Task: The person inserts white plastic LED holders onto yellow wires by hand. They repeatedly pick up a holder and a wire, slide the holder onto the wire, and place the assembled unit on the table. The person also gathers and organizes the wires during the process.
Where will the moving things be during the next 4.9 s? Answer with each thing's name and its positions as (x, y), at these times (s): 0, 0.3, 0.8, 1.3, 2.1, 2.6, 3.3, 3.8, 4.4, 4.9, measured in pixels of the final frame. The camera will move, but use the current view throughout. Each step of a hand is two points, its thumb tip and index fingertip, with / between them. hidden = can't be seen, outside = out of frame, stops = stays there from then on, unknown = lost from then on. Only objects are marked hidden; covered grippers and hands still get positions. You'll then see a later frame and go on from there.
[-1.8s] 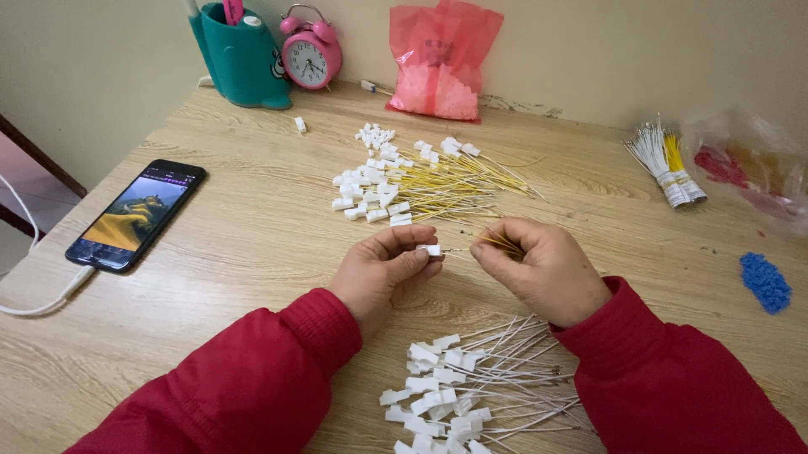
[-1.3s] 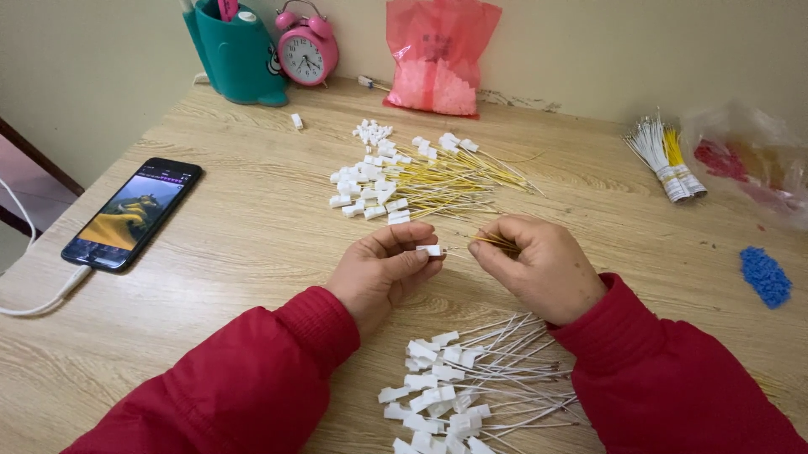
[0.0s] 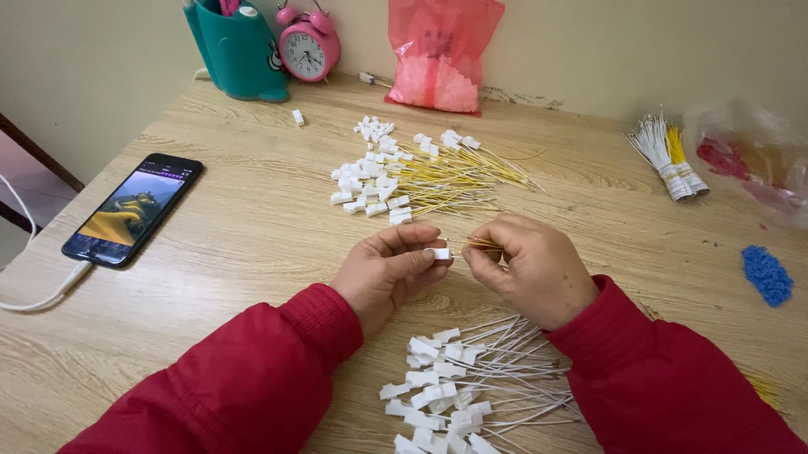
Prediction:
white plastic holder with wire: (441, 253) (442, 254) (446, 261) (404, 217) stops
white plastic holder with wire: (446, 334) (446, 334) (446, 334) (446, 334) (446, 348) (441, 303) (435, 242) (439, 243) (444, 245) (453, 246)
few thin yellow wires: (482, 245) (484, 244) (484, 248) (517, 196) (499, 214) (502, 221) (501, 232) (499, 234) (490, 240) (484, 238)
left hand: (434, 257)/(435, 234) (435, 256)/(436, 234) (439, 259)/(438, 238) (402, 225)/(409, 204) (455, 333)/(452, 326) (439, 259)/(444, 250) (431, 225)/(447, 231) (434, 227)/(449, 232) (439, 228)/(453, 234) (449, 227)/(460, 232)
right hand: (468, 252)/(470, 253) (467, 251)/(471, 253) (463, 253)/(470, 255) (512, 199)/(505, 199) (493, 218)/(492, 219) (490, 227)/(485, 228) (487, 243)/(479, 236) (483, 242)/(478, 237) (474, 245)/(475, 246) (472, 240)/(466, 237)

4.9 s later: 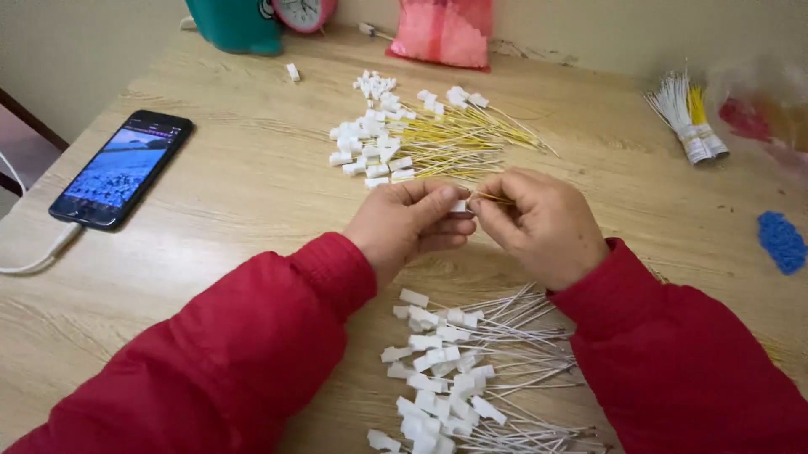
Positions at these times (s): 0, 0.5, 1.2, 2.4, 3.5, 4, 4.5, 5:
white plastic holder with wire: (458, 206) (398, 166) (407, 182) hidden hidden hidden hidden hidden
white plastic holder with wire: (471, 318) (471, 318) (472, 320) (439, 194) (446, 199) (453, 206) (451, 202) (410, 166)
few thin yellow wires: (490, 198) (498, 168) (492, 171) (480, 192) (478, 197) (471, 205) (468, 200) (476, 178)
left hand: (453, 187)/(465, 193) (410, 183)/(410, 153) (461, 322)/(459, 312) (438, 196)/(441, 181) (436, 191)/(446, 184) (445, 200)/(451, 192) (443, 194)/(447, 189) (408, 167)/(407, 154)
right hand: (478, 200)/(471, 198) (494, 166)/(484, 162) (494, 173)/(477, 166) (491, 194)/(481, 189) (485, 196)/(484, 199) (474, 203)/(472, 207) (477, 198)/(468, 201) (507, 178)/(500, 174)

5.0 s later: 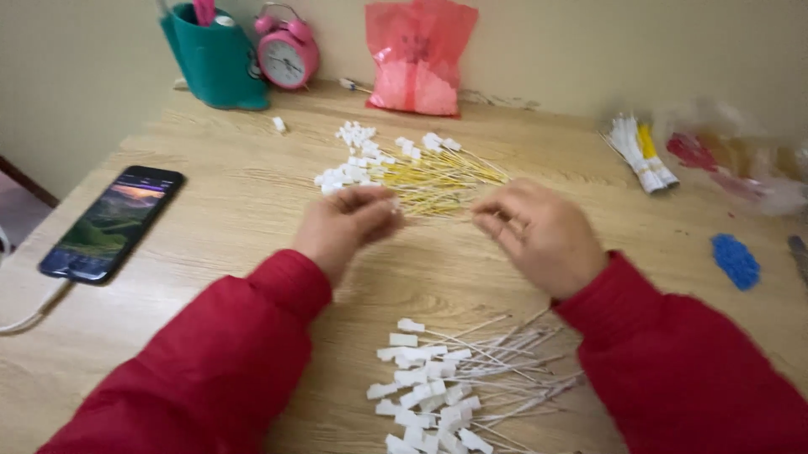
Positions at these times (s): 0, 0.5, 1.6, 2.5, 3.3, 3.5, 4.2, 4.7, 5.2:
white plastic holder with wire: (394, 207) hidden (363, 229) (363, 229) (363, 229) (363, 229) (363, 229) hidden hidden
bundle of yellow wires with metal tips: hidden (662, 344) (662, 344) (640, 345) (647, 326) (648, 329) (653, 321) outside outside
left hand: (392, 208)/(391, 195) (430, 252)/(442, 233) (414, 257)/(430, 258) outside/(652, 448) outside/(655, 380) outside/(656, 376) outside/(654, 383) outside/(651, 384) outside/(640, 384)
right hand: (482, 215)/(476, 212) outside/(500, 436) (627, 366)/(645, 289) (645, 356)/(651, 349) (651, 338)/(651, 332) (643, 349)/(646, 330) (658, 336)/(662, 329) outside outside/(793, 220)

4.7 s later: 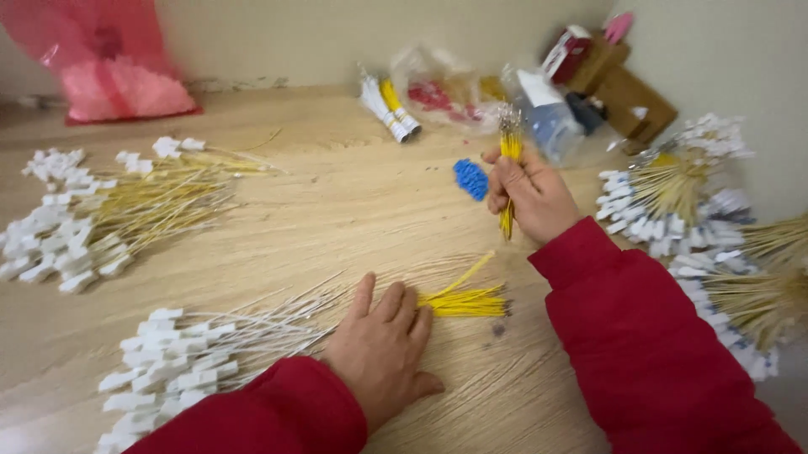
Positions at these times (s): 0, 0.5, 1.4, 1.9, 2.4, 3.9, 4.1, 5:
white plastic holder with wire: hidden hidden hidden hidden (174, 312) (174, 312) (174, 312) (192, 319)
bundle of yellow wires with metal tips: (510, 154) (484, 142) (239, 178) (193, 187) (199, 210) (204, 192) (203, 198) (195, 198)
left hand: (446, 389)/(427, 306) (446, 381)/(431, 307) (139, 103)/(191, 80) (97, 208)/(121, 203) (160, 226)/(169, 228) (153, 227)/(174, 235) (153, 234)/(171, 239) (190, 319)/(195, 308)
right hand: (500, 159)/(489, 162) (469, 141)/(458, 141) (239, 194)/(246, 219) (184, 199)/(186, 221) (185, 226)/(202, 240) (181, 209)/(200, 220) (182, 222)/(211, 229) (176, 218)/(203, 228)

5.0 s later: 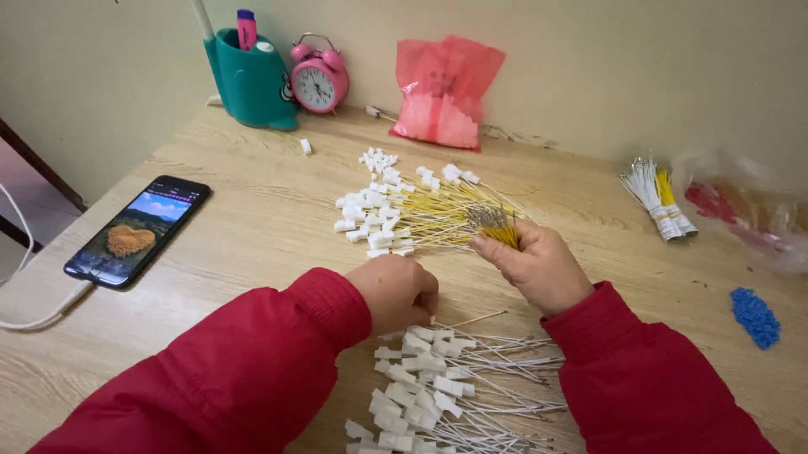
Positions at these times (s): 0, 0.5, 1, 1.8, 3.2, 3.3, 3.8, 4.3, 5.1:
white plastic holder with wire: (429, 320) (428, 250) (434, 251) (449, 253) (438, 250) (438, 250) (435, 249) (441, 254) (448, 259)
bundle of yellow wires with metal tips: (499, 231) (502, 238) (495, 240) (493, 246) (498, 240) (497, 240) (498, 239) (492, 244) (483, 250)
left hand: (425, 318)/(428, 311) (423, 258)/(431, 244) (434, 258)/(438, 241) (452, 256)/(451, 254) (431, 250)/(439, 236) (432, 250)/(440, 236) (428, 251)/(436, 238) (435, 254)/(441, 239) (442, 257)/(442, 244)
right hand: (474, 239)/(489, 256) (475, 247)/(484, 258) (472, 254)/(469, 255) (462, 259)/(463, 256) (471, 253)/(468, 250) (472, 253)/(470, 251) (473, 249)/(471, 250) (461, 250)/(466, 258) (465, 259)/(466, 266)

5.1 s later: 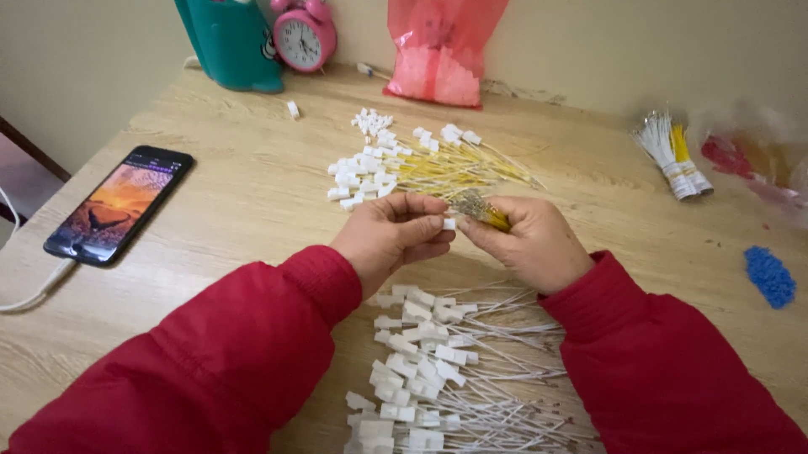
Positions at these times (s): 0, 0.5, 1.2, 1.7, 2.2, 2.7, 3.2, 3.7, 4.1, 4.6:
white plastic holder with wire: (448, 224) (449, 224) (427, 214) (401, 217) (401, 217) (401, 217) (401, 217) hidden hidden hidden
white plastic holder with wire: (404, 291) (404, 291) (404, 291) (404, 291) (409, 283) (413, 275) (417, 268) (422, 224) (423, 223) (428, 227)
bundle of yellow wires with metal tips: (486, 213) (489, 210) (524, 186) (537, 174) (501, 197) (501, 196) (507, 194) (492, 214) (493, 207) (490, 215)
left hand: (443, 222)/(442, 209) (442, 223)/(445, 209) (421, 214)/(424, 203) (412, 272)/(417, 254) (404, 299)/(411, 291) (408, 283)/(422, 278) (408, 272)/(420, 261) (411, 225)/(424, 216) (412, 213)/(429, 212) (419, 214)/(438, 215)
right hand: (466, 223)/(468, 231) (461, 217)/(463, 224) (499, 186)/(499, 204) (515, 166)/(521, 209) (473, 197)/(486, 223) (482, 204)/(488, 221) (478, 204)/(491, 221) (462, 226)/(473, 242) (471, 216)/(475, 230) (460, 222)/(474, 238)

